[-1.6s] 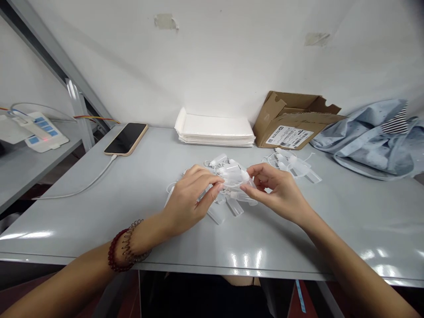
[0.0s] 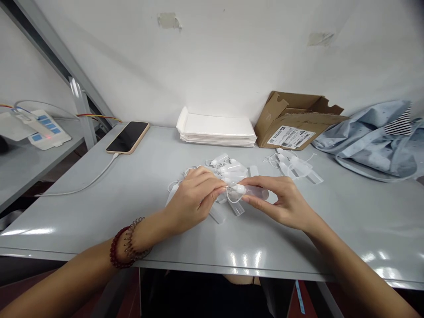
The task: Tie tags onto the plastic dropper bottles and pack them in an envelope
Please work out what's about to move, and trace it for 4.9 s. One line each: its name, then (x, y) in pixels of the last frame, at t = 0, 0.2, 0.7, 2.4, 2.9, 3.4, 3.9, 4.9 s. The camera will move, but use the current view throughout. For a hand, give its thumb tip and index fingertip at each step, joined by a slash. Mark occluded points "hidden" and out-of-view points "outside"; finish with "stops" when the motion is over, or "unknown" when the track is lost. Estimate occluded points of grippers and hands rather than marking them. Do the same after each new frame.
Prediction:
small plastic dropper bottle with tethered cap: (287, 170) (287, 170) (287, 170) hidden (277, 163) (252, 178) (250, 181) (244, 194)
left hand: (223, 189)/(227, 192) (223, 191)/(227, 194) (222, 195)/(228, 199) (212, 178)/(218, 176) (219, 185)/(224, 180) (227, 194)/(227, 192) (221, 183)/(223, 185) (224, 188)/(230, 186)
right hand: (245, 197)/(239, 189) (244, 200)/(236, 191) (241, 203)/(232, 196) unknown

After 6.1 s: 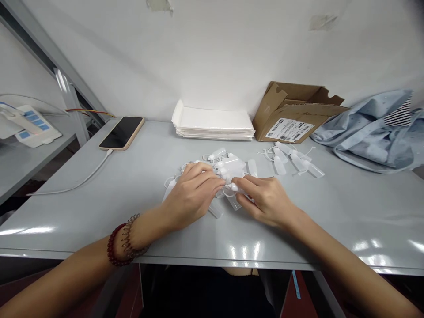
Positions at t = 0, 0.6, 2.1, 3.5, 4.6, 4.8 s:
small plastic dropper bottle with tethered cap: (240, 190) (238, 197) (233, 183) hidden hidden hidden
small plastic dropper bottle with tethered cap: (279, 165) (279, 165) (278, 156) (242, 192) (240, 196) (240, 198)
left hand: (219, 186)/(227, 187) (218, 192)/(229, 194) (204, 168)/(214, 166) (222, 185)/(227, 189) (221, 191)/(227, 195) (221, 193)/(227, 199)
right hand: (241, 191)/(235, 191) (238, 196)/(233, 198) (269, 160)/(282, 169) (235, 195)/(235, 194) stops

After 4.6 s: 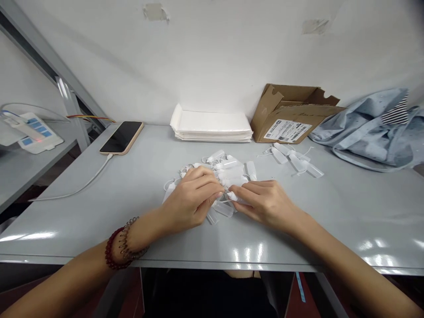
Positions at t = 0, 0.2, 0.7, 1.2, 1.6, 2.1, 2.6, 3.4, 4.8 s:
small plastic dropper bottle with tethered cap: (238, 198) (238, 200) (237, 201) (222, 208) (222, 208) (222, 208) hidden hidden hidden
small plastic dropper bottle with tethered cap: (278, 155) (278, 155) (278, 155) (279, 153) (280, 152) (278, 156) (250, 174) (251, 185) (241, 196)
left hand: (219, 193)/(225, 198) (220, 196)/(225, 201) (219, 199)/(226, 203) (209, 181)/(212, 186) (207, 178)/(208, 182) (216, 185)/(222, 180) (229, 202)/(236, 197) (224, 192)/(225, 202) (220, 194)/(228, 197)
right hand: (234, 198)/(235, 196) (232, 200)/(235, 198) (233, 200)/(234, 200) (270, 157)/(266, 157) (276, 155)/(276, 151) (267, 150)/(269, 149) (244, 171)/(240, 161) (240, 181)/(239, 182) (240, 192)/(239, 197)

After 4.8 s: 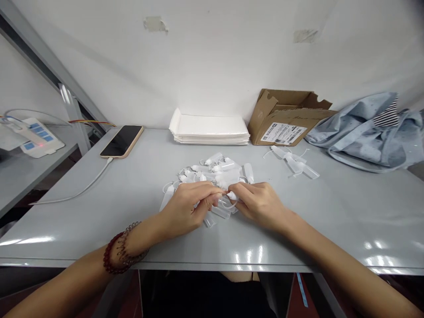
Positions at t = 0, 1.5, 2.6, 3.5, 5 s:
small plastic dropper bottle with tethered cap: (237, 197) (236, 197) (235, 195) (222, 206) (222, 206)
small plastic dropper bottle with tethered cap: (278, 152) (278, 152) (278, 152) (279, 151) (249, 176)
left hand: (217, 195)/(225, 198) (217, 199)/(224, 202) (219, 198)/(229, 194) (207, 180)/(211, 185) (216, 182)/(219, 185)
right hand: (237, 194)/(236, 199) (244, 190)/(240, 199) (243, 187)/(238, 196) (272, 154)/(275, 146) (241, 180)/(243, 165)

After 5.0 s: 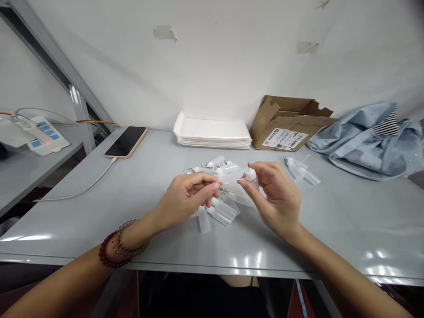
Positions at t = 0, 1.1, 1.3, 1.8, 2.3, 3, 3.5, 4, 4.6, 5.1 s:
small plastic dropper bottle with tethered cap: (252, 180) (238, 194) (237, 194) (233, 197) (234, 193) (242, 199) (242, 199) hidden hidden hidden
small plastic dropper bottle with tethered cap: (294, 170) (294, 170) (294, 170) (294, 170) (294, 170) (292, 167) (292, 166) (266, 170) (249, 180) (242, 191)
left hand: (219, 185)/(222, 188) (218, 188)/(224, 190) (217, 189)/(224, 191) (217, 194)/(224, 197) (219, 193)/(225, 191) (208, 180)/(211, 184) (206, 175)/(206, 172) (214, 185)/(217, 180) (215, 185)/(220, 182) (218, 187)/(220, 187)
right hand: (243, 184)/(246, 169) (236, 196)/(223, 186) (237, 197)/(223, 187) (235, 200)/(221, 193) (235, 198)/(221, 189) (282, 156)/(281, 154) (288, 170)/(290, 167) (263, 168)/(261, 162) (246, 181)/(241, 178) (234, 194)/(228, 190)

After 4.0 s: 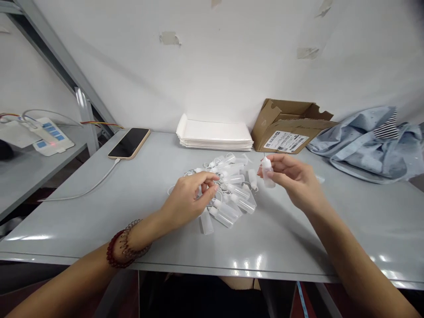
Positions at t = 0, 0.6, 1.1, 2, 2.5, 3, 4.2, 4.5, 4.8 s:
small plastic dropper bottle with tethered cap: (268, 172) (252, 182) (244, 193) (246, 197) (244, 199) (239, 197) (244, 205) (242, 206) (240, 199)
left hand: (216, 186)/(219, 182) (218, 186)/(222, 184) (221, 188)/(222, 189) (223, 191)/(226, 194) (225, 193)/(227, 198) (224, 193)/(226, 197) (227, 200)/(230, 204) (227, 201)/(229, 206) (223, 195)/(227, 197)
right hand: (264, 170)/(263, 164) (248, 182)/(243, 179) (236, 195)/(230, 191) (235, 200)/(228, 197) (236, 204)/(225, 197) (233, 204)/(223, 198) (236, 209)/(233, 199) (234, 210)/(228, 201) (231, 203)/(228, 192)

